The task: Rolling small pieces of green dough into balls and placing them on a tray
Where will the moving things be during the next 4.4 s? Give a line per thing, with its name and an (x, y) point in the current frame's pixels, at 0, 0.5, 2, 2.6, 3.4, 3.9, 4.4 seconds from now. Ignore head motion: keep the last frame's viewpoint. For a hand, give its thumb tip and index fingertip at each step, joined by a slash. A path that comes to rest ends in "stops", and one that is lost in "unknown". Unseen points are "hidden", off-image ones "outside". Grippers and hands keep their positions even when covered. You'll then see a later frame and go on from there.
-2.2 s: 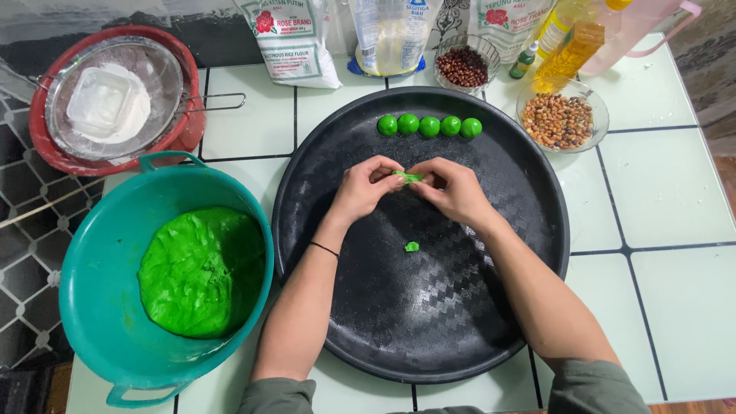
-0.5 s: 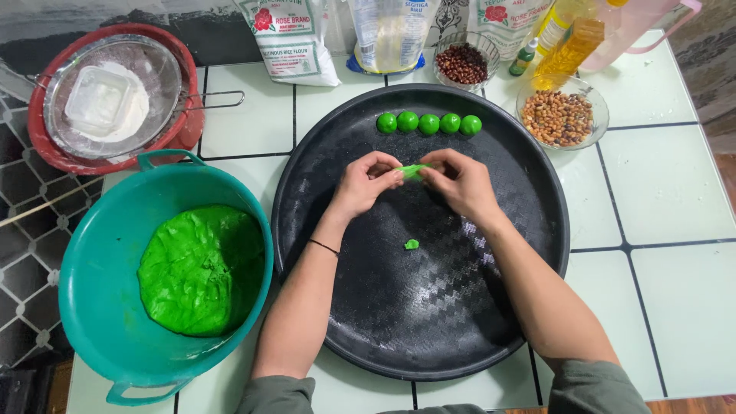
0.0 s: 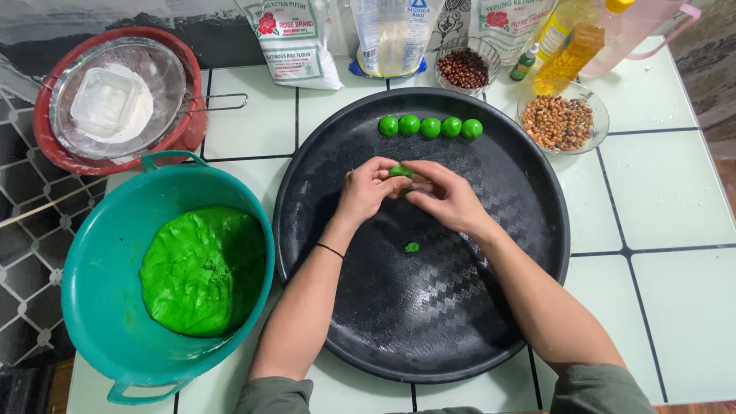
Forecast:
small piece of green dough: (400, 171) (411, 184) (412, 169) (412, 180) (414, 191) (413, 204) (410, 209)
left hand: (406, 180)/(400, 164) (411, 183)/(407, 177) (397, 177)/(398, 164) (412, 188)/(418, 170) (410, 186)/(415, 183) (411, 196)/(414, 198) (412, 199)/(414, 202)
right hand: (408, 196)/(405, 165) (405, 192)/(400, 172) (431, 172)/(431, 159) (419, 176)/(420, 162) (418, 182)/(417, 175) (416, 197)/(415, 189) (412, 204)/(413, 195)

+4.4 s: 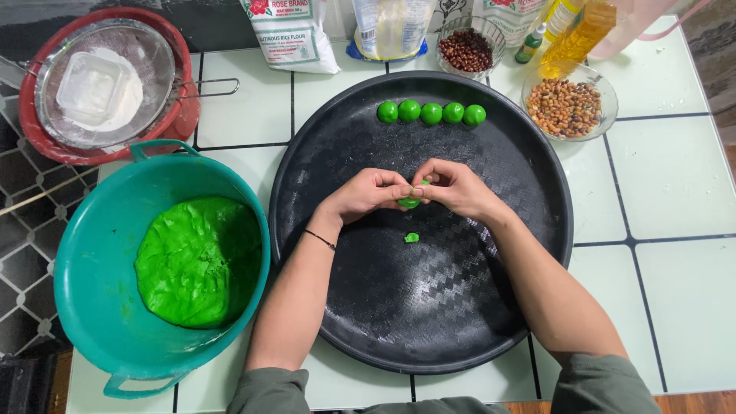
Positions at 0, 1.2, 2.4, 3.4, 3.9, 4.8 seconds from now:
small piece of green dough: (411, 200) (413, 206) (416, 199) (415, 161) (416, 164) (420, 157)
left hand: (412, 190)/(415, 193) (415, 189)/(415, 197) (417, 182)/(419, 191) (405, 167)/(398, 145) (405, 163)/(399, 141) (407, 175)/(405, 157)
right hand: (413, 194)/(414, 185) (415, 194)/(416, 189) (418, 191)/(419, 184) (427, 162)/(430, 144) (416, 164)/(419, 140) (443, 145)/(437, 138)

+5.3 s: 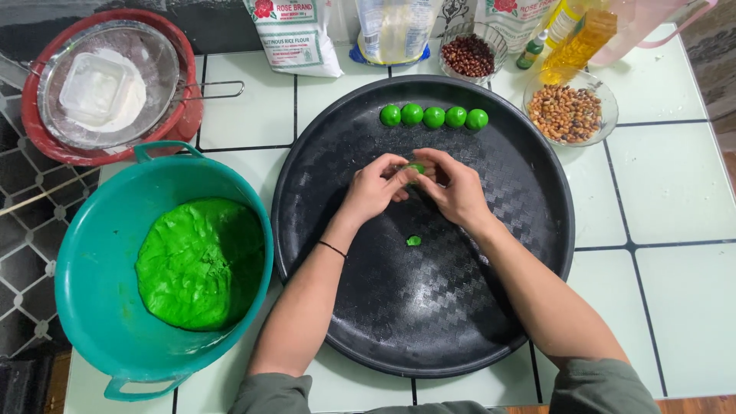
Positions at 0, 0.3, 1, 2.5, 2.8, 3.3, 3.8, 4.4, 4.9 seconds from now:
left hand: (413, 170)/(408, 165) (411, 171)/(409, 161) (408, 175)/(411, 163) (397, 175)/(399, 161) (405, 177)/(405, 150) (417, 179)/(409, 162) (406, 174)/(408, 166) stops
right hand: (416, 178)/(416, 152) (411, 189)/(404, 160) (428, 174)/(423, 164) (436, 162)/(433, 151) (421, 174)/(418, 146) (411, 182)/(409, 161) (416, 179)/(411, 165) (407, 191)/(403, 159) (412, 184)/(406, 161)

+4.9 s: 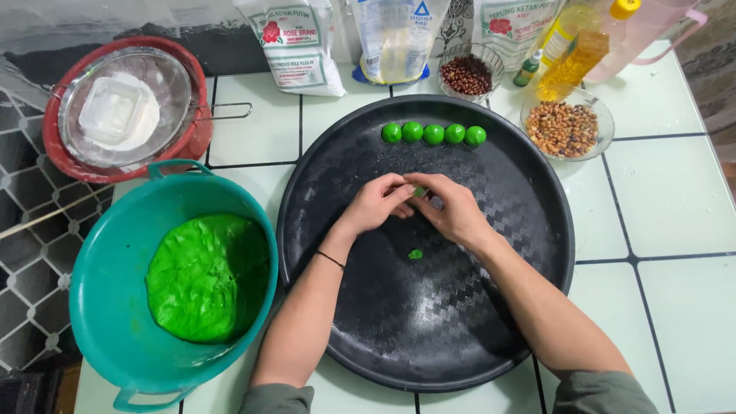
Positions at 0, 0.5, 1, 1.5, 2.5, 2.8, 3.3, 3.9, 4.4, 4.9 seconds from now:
small piece of green dough: (419, 191) (413, 188) (419, 185) (426, 173) (418, 189) (418, 179) (418, 197) (415, 192) (414, 185) (409, 185)
left hand: (411, 189)/(414, 184) (398, 173)/(411, 186) (414, 187)/(411, 182) (413, 194)/(412, 161) (410, 191)/(412, 183) (405, 188)/(408, 174) (415, 191)/(407, 185) (412, 193)/(413, 193) (414, 191)/(412, 181) (411, 195)/(407, 166)
right hand: (413, 199)/(407, 177) (414, 193)/(411, 177) (420, 190)/(416, 176) (451, 167)/(445, 154) (419, 196)/(416, 182) (438, 179)/(437, 167) (406, 203)/(406, 183) (420, 197)/(413, 184) (425, 192)/(419, 176) (412, 206)/(407, 174)

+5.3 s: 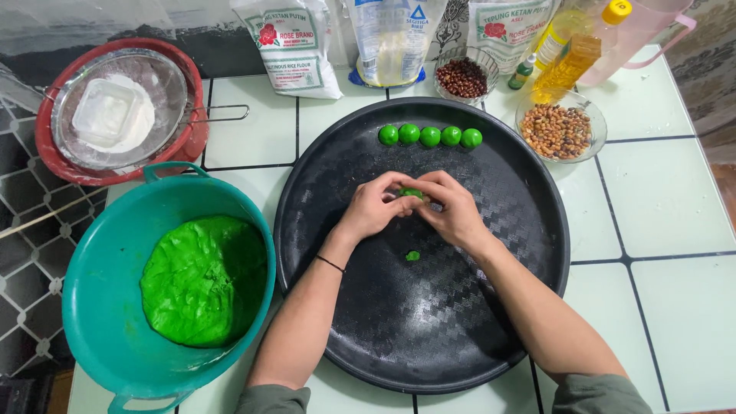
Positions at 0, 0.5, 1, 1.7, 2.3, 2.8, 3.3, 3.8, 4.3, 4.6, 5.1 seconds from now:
left hand: (419, 201)/(415, 183) (406, 201)/(407, 189) (411, 200)/(405, 166) (410, 194)/(409, 184) (413, 193)/(412, 189) (415, 194)/(408, 179) (404, 192)/(406, 188) (405, 192)/(407, 178) (409, 196)/(407, 177) (411, 190)/(409, 192) (405, 192)/(405, 182)
right hand: (410, 203)/(407, 182) (421, 199)/(413, 185) (419, 196)/(417, 164) (402, 209)/(398, 178) (420, 188)/(406, 176) (415, 194)/(410, 177) (410, 209)/(403, 181) (431, 188)/(425, 173) (412, 202)/(404, 178) (409, 198)/(407, 182) (422, 192)/(419, 180)

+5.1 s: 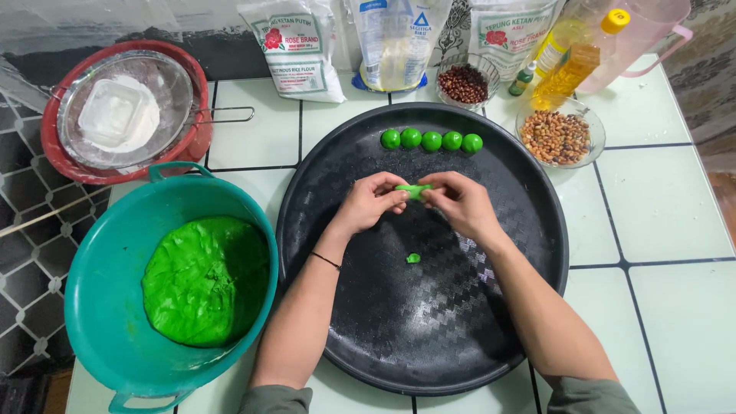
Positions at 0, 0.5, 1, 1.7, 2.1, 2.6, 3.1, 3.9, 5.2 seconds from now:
small piece of green dough: (414, 191) (416, 196) (426, 184) (408, 188) (402, 193) (411, 178) (399, 188) (411, 184) (414, 183)
left hand: (406, 195)/(407, 185) (411, 195)/(409, 179) (402, 184)/(403, 171) (412, 203)/(411, 168) (409, 196)/(405, 186) (394, 175)/(402, 170) (405, 189)/(402, 168) (400, 186)/(402, 174) (401, 192)/(398, 176)
right hand: (424, 194)/(421, 183) (428, 186)/(415, 177) (429, 185)/(435, 162) (416, 195)/(415, 181) (406, 208)/(406, 185) (429, 183)/(426, 164) (422, 191)/(415, 172) (425, 186)/(423, 171) (437, 183)/(438, 169)

